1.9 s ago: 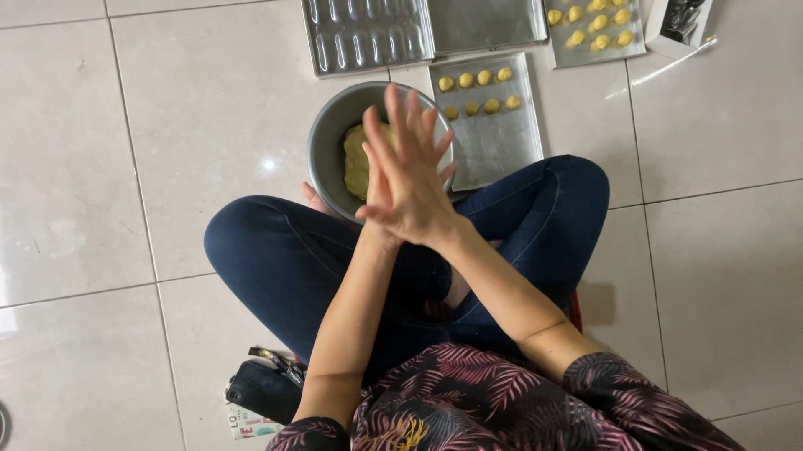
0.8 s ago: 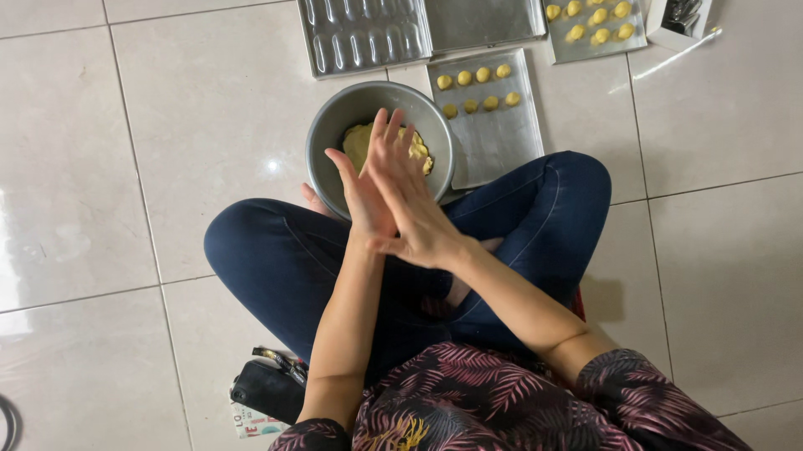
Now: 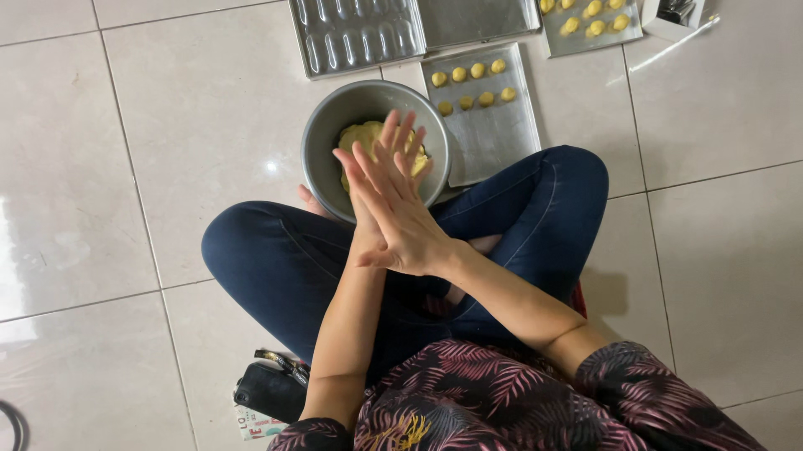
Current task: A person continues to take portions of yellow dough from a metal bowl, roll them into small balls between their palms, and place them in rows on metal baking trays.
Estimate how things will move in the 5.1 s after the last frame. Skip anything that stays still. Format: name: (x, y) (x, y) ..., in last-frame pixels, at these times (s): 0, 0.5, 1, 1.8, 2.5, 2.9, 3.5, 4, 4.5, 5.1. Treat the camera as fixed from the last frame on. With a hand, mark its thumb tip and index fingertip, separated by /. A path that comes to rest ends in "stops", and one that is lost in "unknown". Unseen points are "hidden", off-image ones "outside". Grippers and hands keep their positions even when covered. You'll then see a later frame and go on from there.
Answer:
small yellow dough ball: hidden hidden (388, 186) (397, 182) (405, 177) (465, 131) (449, 134) stops
left hand: (331, 154)/(395, 110) (324, 155)/(381, 105) (352, 142)/(396, 107) (346, 144)/(409, 104) (338, 144)/(394, 107) (341, 142)/(385, 105) (339, 143)/(382, 106) (339, 142)/(382, 104) (353, 132)/(346, 108) (402, 169)/(391, 128)
right hand: (352, 277)/(347, 165) (361, 274)/(346, 172) (425, 179)/(390, 73) (371, 200)/(390, 108) (397, 190)/(392, 167) (462, 131)/(464, 127) (459, 134)/(459, 115) (460, 169)/(452, 128) (432, 135)/(426, 119) (409, 165)/(404, 147)

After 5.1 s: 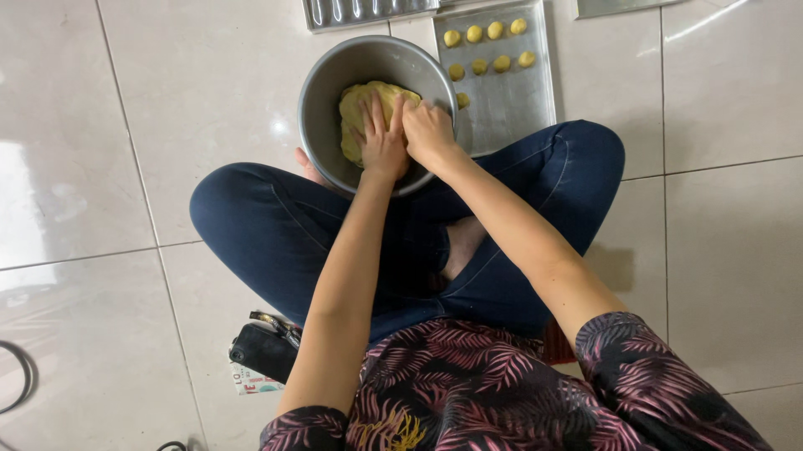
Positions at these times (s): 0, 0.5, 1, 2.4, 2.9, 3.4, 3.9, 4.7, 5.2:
small yellow dough ball: hidden hidden (418, 148) (407, 131) (406, 131) (404, 132) (334, 161) (343, 157) hidden
left hand: (409, 140)/(399, 94) (405, 138)/(397, 96) (403, 143)/(399, 99) (381, 108)/(384, 93) (403, 140)/(379, 130) (405, 139)/(379, 131) (297, 109)/(360, 90) (326, 118)/(368, 104) (316, 221)/(314, 129)
right hand: (416, 135)/(412, 116) (412, 145)/(411, 138) (410, 158)/(414, 147) (409, 140)/(406, 123) (416, 136)/(416, 136) (394, 148)/(402, 125) (344, 170)/(340, 165) (339, 182)/(345, 174) (328, 169)/(342, 97)

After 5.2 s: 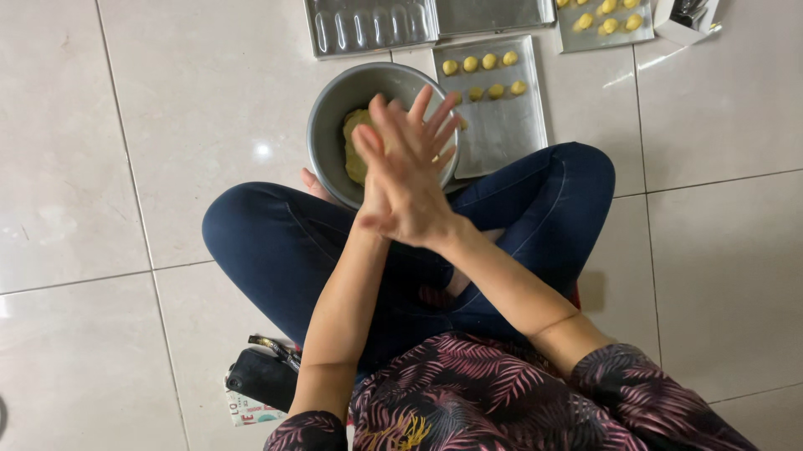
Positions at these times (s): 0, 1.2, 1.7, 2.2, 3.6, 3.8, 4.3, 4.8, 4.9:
left hand: (357, 222)/(359, 131) (356, 132)/(420, 94) (393, 129)/(418, 96) (352, 128)/(413, 92) (365, 135)/(432, 91) (387, 199)/(408, 113) (352, 136)/(411, 89) (362, 138)/(418, 95) (377, 138)/(437, 93)
right hand: (369, 171)/(391, 100) (371, 249)/(379, 139) (370, 219)/(393, 121) (370, 247)/(365, 174) (401, 201)/(426, 95) (393, 236)/(408, 123) (386, 233)/(394, 140) (389, 232)/(404, 132) (385, 237)/(399, 135)

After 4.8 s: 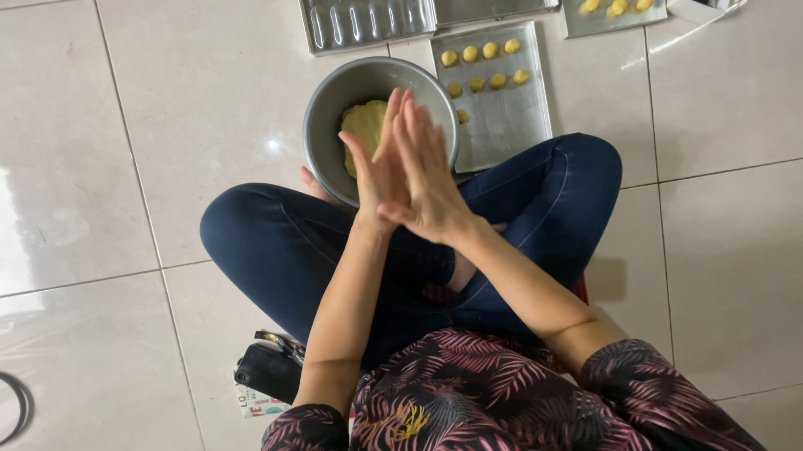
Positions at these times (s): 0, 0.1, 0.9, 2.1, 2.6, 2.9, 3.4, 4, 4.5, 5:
left hand: (344, 138)/(401, 91) (358, 138)/(420, 88) (347, 137)/(415, 91) (386, 162)/(429, 100) (413, 133)/(451, 106) (388, 129)/(409, 103) (367, 150)/(404, 92) (375, 156)/(400, 98) (349, 132)/(415, 88) (366, 137)/(413, 94)
right hand: (375, 232)/(386, 130) (371, 238)/(381, 134) (375, 178)/(406, 92) (391, 174)/(415, 82) (419, 150)/(425, 60) (394, 181)/(402, 73) (365, 257)/(353, 153) (394, 176)/(399, 71) (359, 250)/(358, 125) (366, 245)/(356, 145)

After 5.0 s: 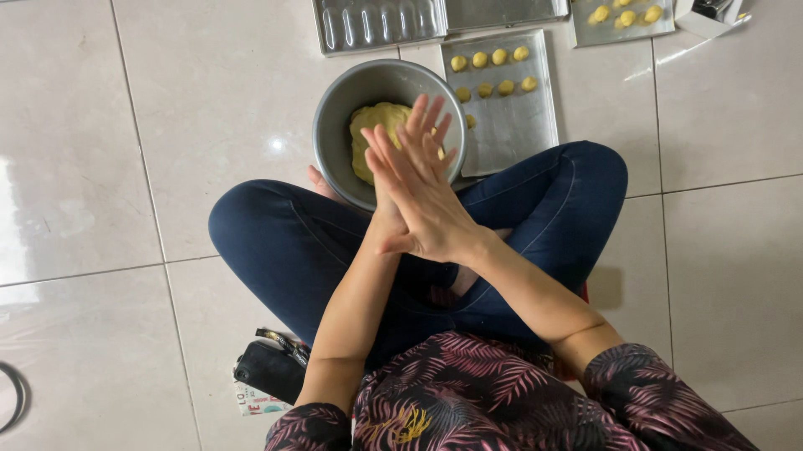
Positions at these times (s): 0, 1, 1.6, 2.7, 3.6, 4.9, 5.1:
small yellow dough ball: hidden (406, 183) (515, 106) (491, 113) (485, 118) stops
left hand: (381, 136)/(429, 96) (346, 127)/(422, 82) (352, 125)/(409, 84) (357, 124)/(411, 82) (349, 120)/(390, 81) (419, 142)/(412, 110) (417, 143)/(413, 111)
right hand: (377, 243)/(372, 143) (421, 190)/(411, 150) (505, 106)/(505, 98) (501, 144)/(489, 114) (511, 124)/(510, 86) (423, 136)/(417, 136) (425, 143)/(421, 143)

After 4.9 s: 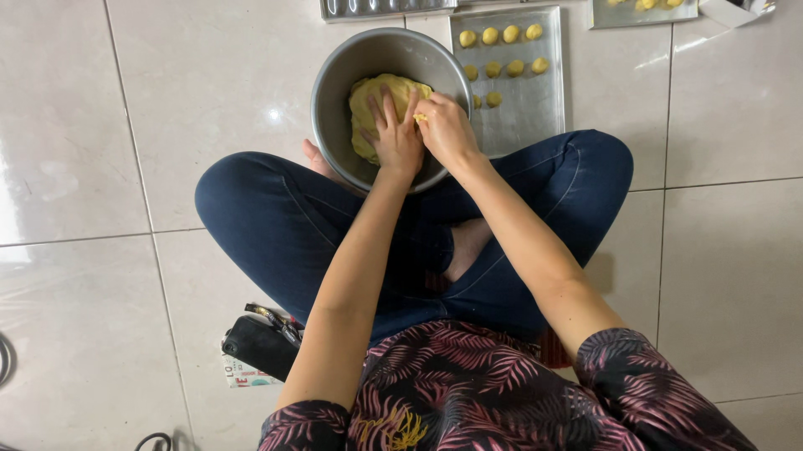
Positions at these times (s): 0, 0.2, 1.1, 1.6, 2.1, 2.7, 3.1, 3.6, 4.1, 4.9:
small yellow dough ball: (422, 118) (424, 124) (454, 133) hidden hidden hidden hidden hidden (413, 147) hidden
left hand: (421, 123)/(415, 88) (419, 124)/(416, 89) (409, 86)/(420, 60) (381, 100)/(410, 78) (341, 127)/(396, 65) (371, 170)/(410, 86) (355, 171)/(400, 76) (360, 106)/(429, 71) (407, 107)/(444, 76) (331, 111)/(402, 61)
right hand: (425, 117)/(419, 116) (427, 124)/(422, 125) (455, 141)/(463, 107) (393, 163)/(386, 145) (336, 249)/(334, 161) (363, 225)/(376, 116) (359, 226)/(376, 110) (362, 231)/(367, 132) (504, 126)/(487, 21) (370, 212)/(384, 118)

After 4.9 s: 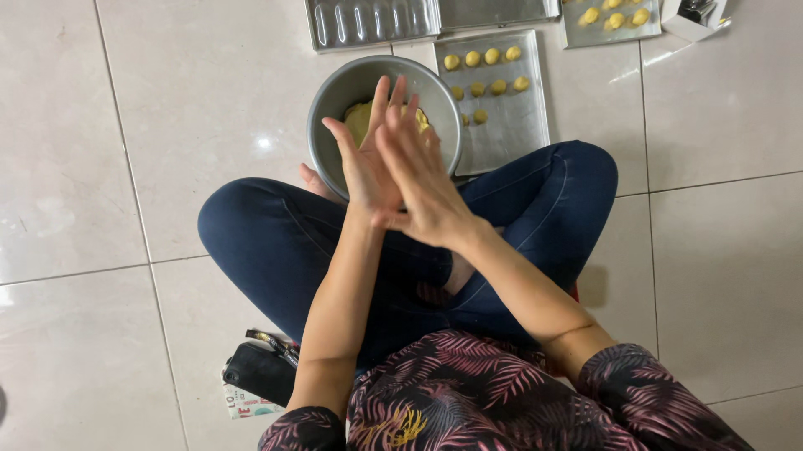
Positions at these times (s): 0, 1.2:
left hand: (333, 124)/(397, 76) (368, 114)/(440, 85)
right hand: (375, 219)/(384, 128) (458, 157)/(421, 56)

